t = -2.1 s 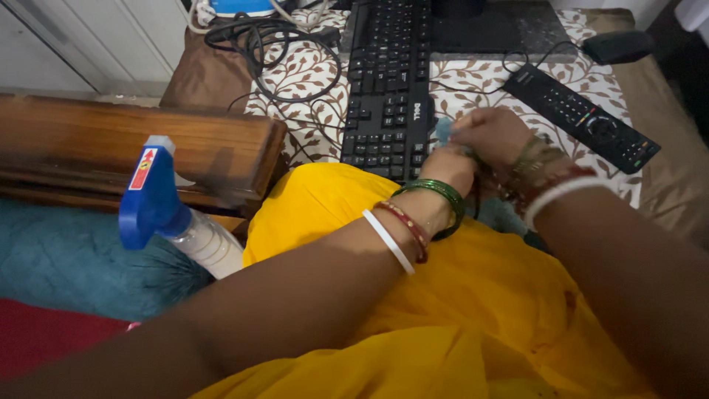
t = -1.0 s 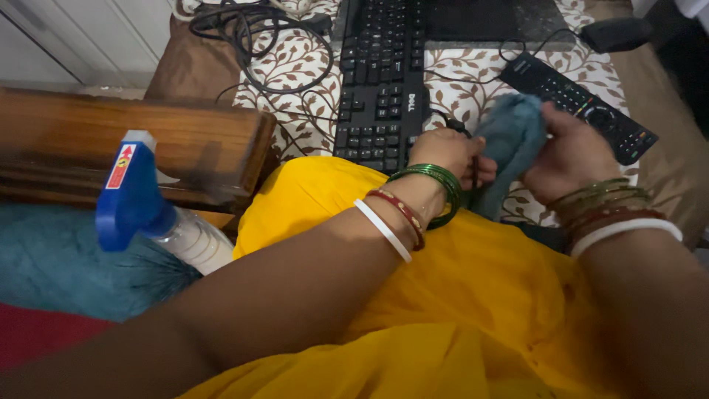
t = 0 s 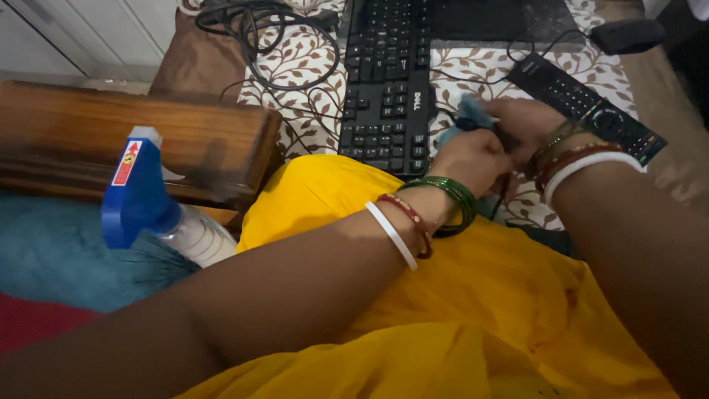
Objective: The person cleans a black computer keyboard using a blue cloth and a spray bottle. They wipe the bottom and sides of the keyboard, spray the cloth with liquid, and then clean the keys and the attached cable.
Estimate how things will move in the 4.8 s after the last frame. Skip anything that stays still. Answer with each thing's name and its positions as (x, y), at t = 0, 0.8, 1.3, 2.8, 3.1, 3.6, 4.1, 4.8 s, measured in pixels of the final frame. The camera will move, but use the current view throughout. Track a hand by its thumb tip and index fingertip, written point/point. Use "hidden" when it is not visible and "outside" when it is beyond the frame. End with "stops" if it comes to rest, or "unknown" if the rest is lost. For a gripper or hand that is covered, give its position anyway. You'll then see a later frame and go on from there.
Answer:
blue cleaning cloth: (471, 113) (491, 135) (459, 124) (447, 124) (446, 131) (468, 141) (494, 195) (493, 172)
black cable: (496, 139) (495, 179) (466, 172) (473, 136) (470, 129) (507, 162) (473, 152) (475, 111)
left hand: (516, 161)/(504, 162) (504, 135)/(492, 153) (457, 136)/(469, 137) (486, 142)/(500, 146) (485, 149)/(491, 146) (495, 169)/(498, 168) (469, 138)/(470, 144) (478, 123)/(478, 100)
right hand: (477, 124)/(472, 126) (509, 156)/(490, 126) (467, 108)/(460, 127) (448, 109)/(451, 107) (467, 120)/(479, 122) (499, 128)/(482, 130) (502, 169)/(497, 174) (496, 121)/(499, 117)

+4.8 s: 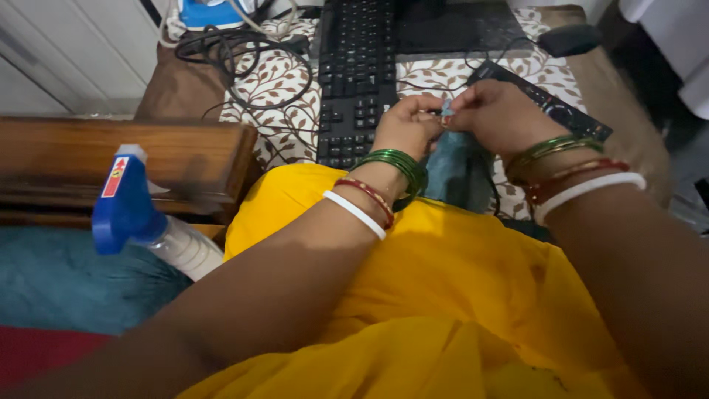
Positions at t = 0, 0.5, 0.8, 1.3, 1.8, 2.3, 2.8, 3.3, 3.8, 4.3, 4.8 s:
blue cleaning cloth: (456, 166) (473, 149) (457, 145) (448, 162) (444, 175) (442, 161) (447, 159) (443, 157) (494, 182) (478, 155) (479, 188)
black cable: (435, 113) (457, 135) (478, 184) (448, 157) (418, 131) (426, 120) (435, 119) (444, 119) (454, 119) (432, 91) (423, 104)
left hand: (441, 124)/(439, 104) (432, 116)/(429, 112) (428, 123)/(430, 121) (428, 133)/(431, 125) (424, 133)/(418, 124) (418, 124)/(422, 114) (424, 117)/(436, 110) (430, 112)/(432, 105) (427, 105)/(429, 96) (455, 113)/(452, 114) (377, 73)/(377, 74)
right hand: (452, 120)/(455, 116) (521, 105)/(508, 106) (476, 116)/(460, 108) (447, 125)/(454, 121) (461, 176)/(450, 163) (437, 133)/(447, 134) (449, 125)/(453, 124) (444, 115)/(455, 131) (508, 170)/(500, 169) (475, 115)/(483, 111) (489, 159)/(496, 160)

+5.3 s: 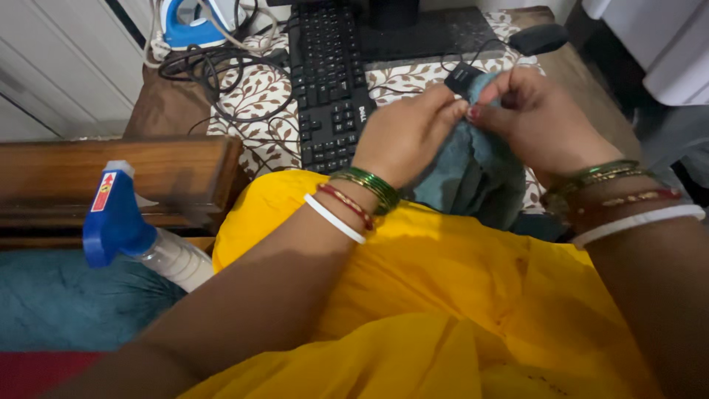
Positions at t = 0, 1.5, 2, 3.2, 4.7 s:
blue cleaning cloth: (474, 161) (444, 146) (435, 178) (424, 170) (406, 174)
black cable: (458, 100) (404, 85) (387, 118) (387, 111) (356, 103)
left hand: (459, 109)/(447, 108) (417, 85)/(418, 83) (330, 64)/(310, 61) (339, 59)/(325, 55) (308, 43)/(335, 84)
right hand: (473, 112)/(479, 102) (430, 109)/(440, 99) (431, 157)/(440, 152) (417, 134)/(431, 133) (410, 152)/(409, 139)

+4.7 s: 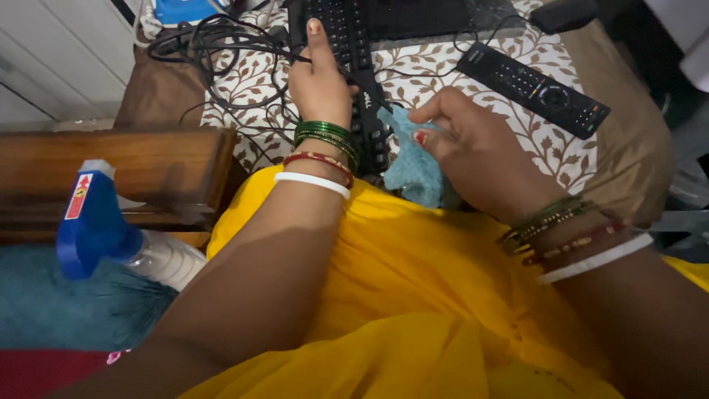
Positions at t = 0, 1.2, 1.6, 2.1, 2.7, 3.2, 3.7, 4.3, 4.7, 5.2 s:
blue cleaning cloth: (415, 161) (454, 122) (448, 122) (560, 116) (469, 134) (472, 151) (478, 184) (457, 163) (470, 150) (452, 145)
black cable: (363, 86) (397, 99) (398, 98) (407, 100) outside (393, 31) (410, 111) (394, 71) (410, 51) (394, 31)
left hand: (313, 23)/(341, 67) (434, 75)/(436, 84) (434, 70)/(434, 89) outside/(402, 39) outside/(425, 16) outside outside/(408, 42) outside/(367, 8) outside outside
right hand: (420, 138)/(418, 124) (491, 109)/(487, 103) (476, 114)/(463, 111) (644, 14)/(603, 33) (459, 32)/(463, 42) (458, 86)/(461, 96) (481, 136)/(479, 135) (448, 95)/(444, 110) (480, 109)/(475, 96) (439, 73)/(445, 72)

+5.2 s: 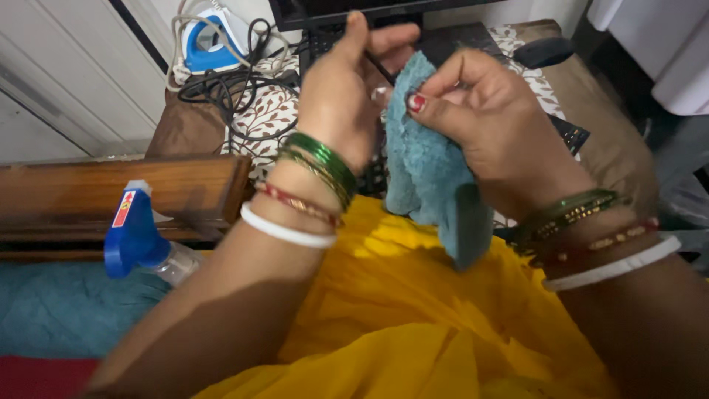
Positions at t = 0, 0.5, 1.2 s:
blue cleaning cloth: (432, 166) (439, 203) (426, 190)
black cable: (379, 69) (351, 101) (346, 95)
left hand: (353, 15)/(405, 33) outside/(304, 15) (310, 18)/(358, 29)
right hand: (417, 103)/(422, 103) (443, 166)/(445, 167) (413, 145)/(404, 144)

